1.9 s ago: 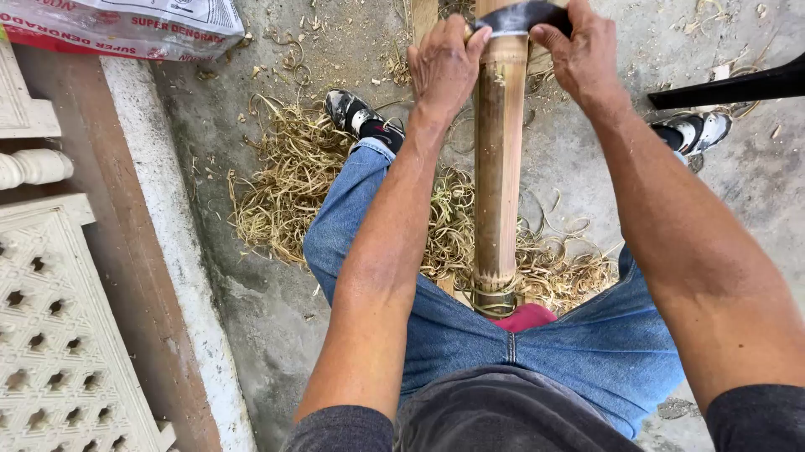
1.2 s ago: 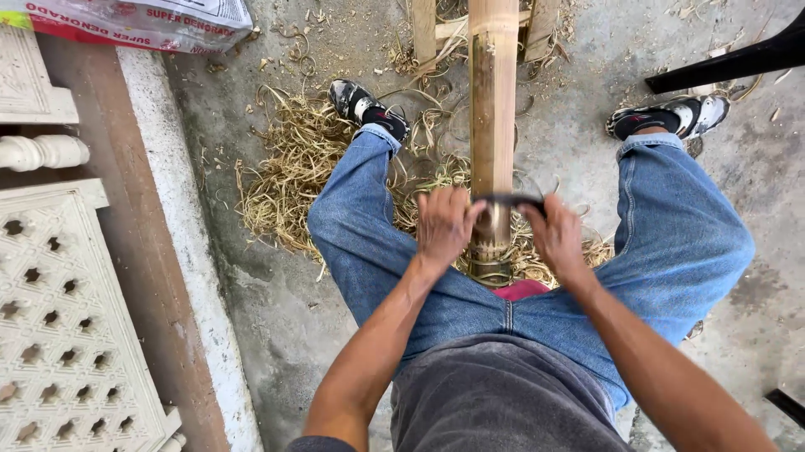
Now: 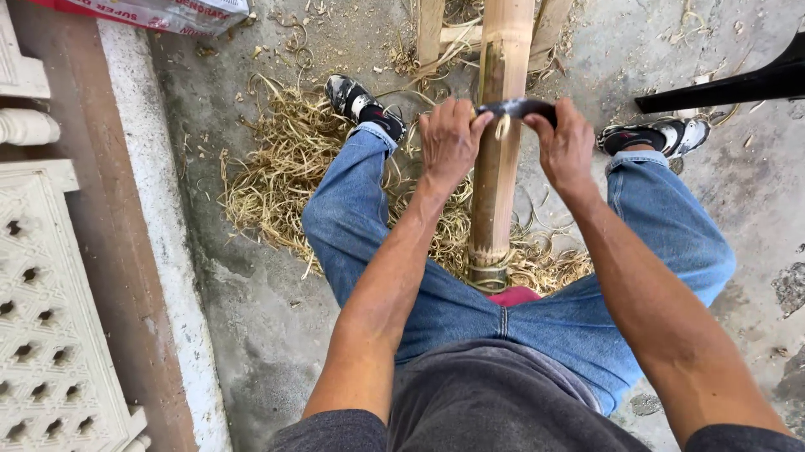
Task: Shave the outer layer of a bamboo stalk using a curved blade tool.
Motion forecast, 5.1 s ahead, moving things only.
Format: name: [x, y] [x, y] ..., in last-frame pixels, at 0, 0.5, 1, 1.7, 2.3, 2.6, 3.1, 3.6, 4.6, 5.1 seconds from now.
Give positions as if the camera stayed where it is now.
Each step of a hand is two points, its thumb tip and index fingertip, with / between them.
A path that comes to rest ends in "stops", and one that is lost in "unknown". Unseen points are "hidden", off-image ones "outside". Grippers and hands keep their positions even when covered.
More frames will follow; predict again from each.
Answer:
curved sickle blade with wooden handle: [513, 108] [498, 219] [519, 2] [510, 140] [509, 139] [522, 18] [512, 107] [493, 228] [511, 109] [489, 244]
left hand: [492, 114]/[469, 118] [479, 222]/[462, 222] [493, 14]/[472, 19] [487, 147]/[469, 148] [483, 141]/[468, 144] [500, 26]/[479, 15] [491, 113]/[473, 113] [471, 226]/[459, 223] [485, 115]/[469, 118] [468, 239]/[453, 238]
right hand: [527, 113]/[553, 121] [519, 233]/[527, 240] [535, 13]/[558, 13] [522, 148]/[551, 157] [531, 140]/[545, 150] [541, 27]/[566, 33] [531, 114]/[559, 124] [509, 242]/[526, 249] [526, 117]/[558, 130] [504, 258]/[527, 264]

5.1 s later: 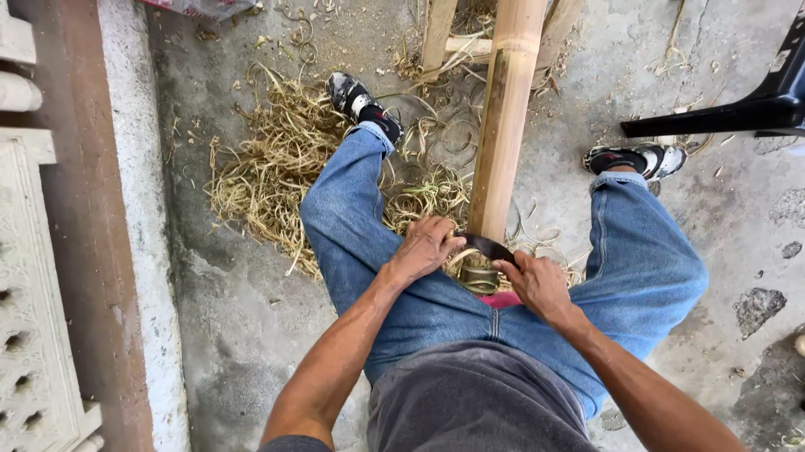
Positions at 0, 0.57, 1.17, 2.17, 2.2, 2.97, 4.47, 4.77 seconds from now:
curved sickle blade with wooden handle: [483, 245] [535, 19] [514, 157] [386, 146] [391, 149] [448, 135] [529, 137] [509, 224]
long thick bamboo stalk: [501, 138] [501, 138] [501, 138] [517, 112] [516, 112] [511, 134] stops
left hand: [464, 238]/[448, 237] [510, 27]/[486, 29] [493, 161]/[473, 166] [370, 202]/[382, 208] [373, 204]/[385, 210] [412, 169]/[410, 182] [514, 145]/[487, 141] [497, 222]/[472, 221]
right hand: [498, 260]/[519, 267] [551, 31]/[570, 37] [533, 165]/[546, 174] [468, 205]/[512, 202] [467, 207]/[511, 204] [583, 153]/[594, 152] [539, 146]/[560, 153] [521, 236]/[531, 239]

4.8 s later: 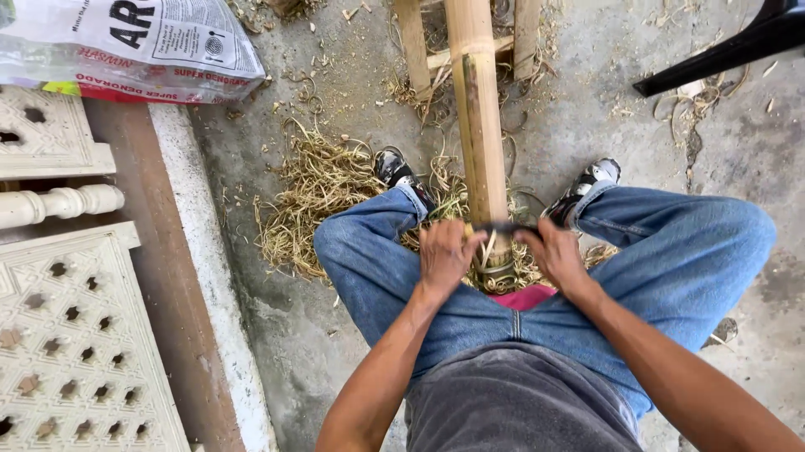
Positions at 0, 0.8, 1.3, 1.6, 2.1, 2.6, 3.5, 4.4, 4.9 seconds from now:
curved sickle blade with wooden handle: [501, 229] [483, 27] [482, 159] [488, 233] [481, 120] [480, 66] [480, 168] [479, 129] [480, 234]
left hand: [483, 230]/[461, 232] [460, 45]/[442, 58] [465, 167]/[445, 173] [472, 240]/[452, 242] [461, 131]/[449, 136] [460, 80]/[444, 91] [462, 176]/[448, 182] [462, 141]/[446, 145] [465, 241]/[449, 240]
right hand: [518, 238]/[531, 239] [500, 35]/[514, 28] [497, 163]/[520, 168] [507, 240]/[525, 243] [500, 120]/[510, 122] [502, 64]/[519, 62] [505, 171]/[516, 176] [492, 133]/[519, 136] [498, 244]/[525, 250]

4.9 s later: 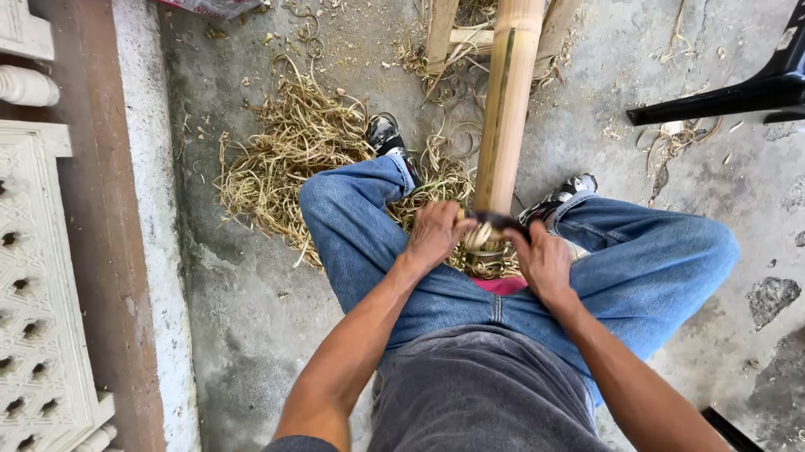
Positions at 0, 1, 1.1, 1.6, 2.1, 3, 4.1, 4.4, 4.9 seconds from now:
curved sickle blade with wooden handle: [491, 220] [526, 62] [522, 87] [502, 242] [396, 125] [384, 120] outside [533, 79] [501, 233]
long thick bamboo stalk: [503, 131] [503, 131] [503, 131] [503, 131] [518, 96] [522, 89] [508, 129] stops
left hand: [475, 224]/[457, 221] [508, 74]/[483, 75] [504, 97]/[479, 96] [485, 245]/[466, 243] [364, 188]/[368, 197] [355, 178]/[362, 190] [512, 12]/[488, 20] [505, 86]/[483, 86] [482, 233]/[463, 228]
right hand: [507, 233]/[531, 242] [545, 69]/[558, 80] [534, 95]/[557, 101] [516, 254]/[531, 259] [506, 200]/[534, 195] [480, 196]/[517, 187] [566, 11]/[583, 19] [547, 88]/[573, 95] [517, 250]/[531, 258]

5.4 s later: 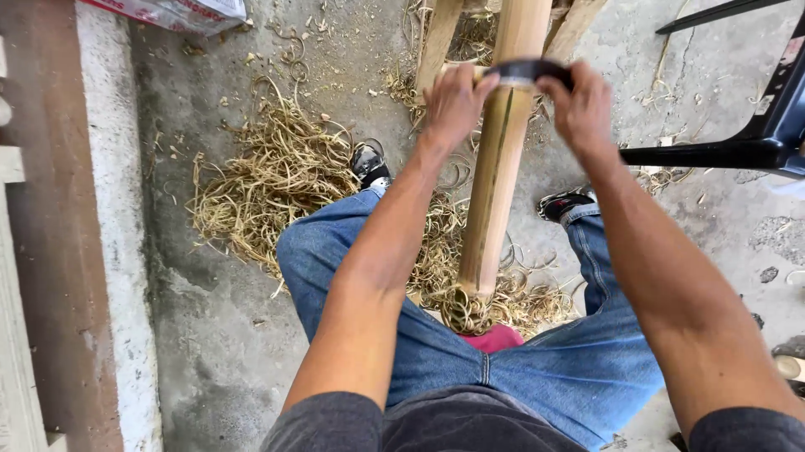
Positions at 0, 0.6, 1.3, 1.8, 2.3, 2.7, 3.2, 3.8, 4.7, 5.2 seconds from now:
curved sickle blade with wooden handle: [522, 70] [523, 88] [506, 183] [494, 249] [524, 45] [517, 84] [500, 199] [498, 150] [497, 191] [482, 233]
left hand: [495, 78]/[476, 83] [499, 92]/[478, 91] [483, 192]/[465, 184] [472, 254]/[451, 252] [495, 61]/[479, 68] [489, 97]/[470, 99] [474, 206]/[457, 203] [475, 156]/[459, 154] [473, 198]/[457, 192] [456, 239]/[441, 238]
right hand: [547, 74]/[556, 84] [535, 95]/[567, 102] [520, 193]/[549, 205] [510, 262]/[522, 270] [547, 51]/[562, 61] [536, 91]/[557, 100] [515, 210]/[540, 223] [522, 160]/[535, 165] [513, 204]/[540, 215] [502, 249]/[518, 258]

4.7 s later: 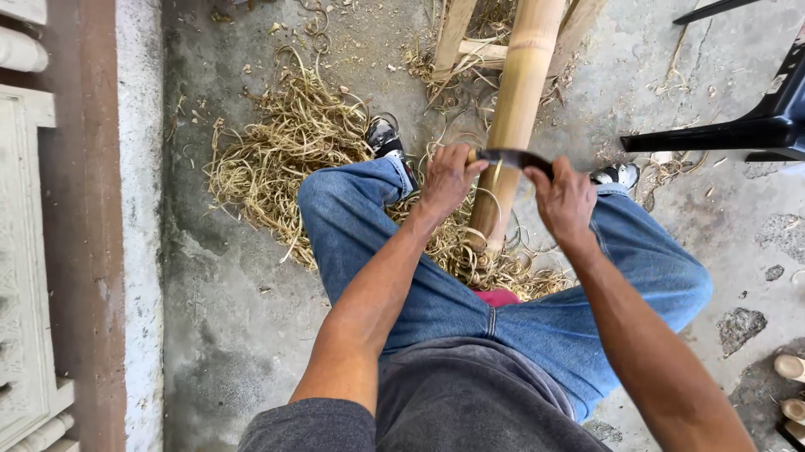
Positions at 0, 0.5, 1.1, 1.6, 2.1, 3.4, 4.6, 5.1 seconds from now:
curved sickle blade with wooden handle: [511, 157] [491, 200] [528, 51] [495, 195] [506, 140] [495, 235] [379, 116] [359, 119]
long thick bamboo stalk: [512, 136] [512, 136] [512, 136] [512, 136] [512, 136] [512, 136] [605, 34] outside
left hand: [486, 163]/[470, 157] [465, 204]/[451, 204] [503, 64]/[485, 67] [471, 204]/[456, 202] [482, 151]/[465, 150] [479, 246]/[458, 245] [395, 172]/[377, 177] [383, 184]/[364, 188]
right hand: [526, 169]/[551, 181] [510, 216]/[525, 228] [553, 61]/[575, 72] [512, 208]/[535, 219] [527, 148]/[541, 151] [531, 241]/[539, 253] [511, 252]/[529, 249] [509, 249]/[519, 250]

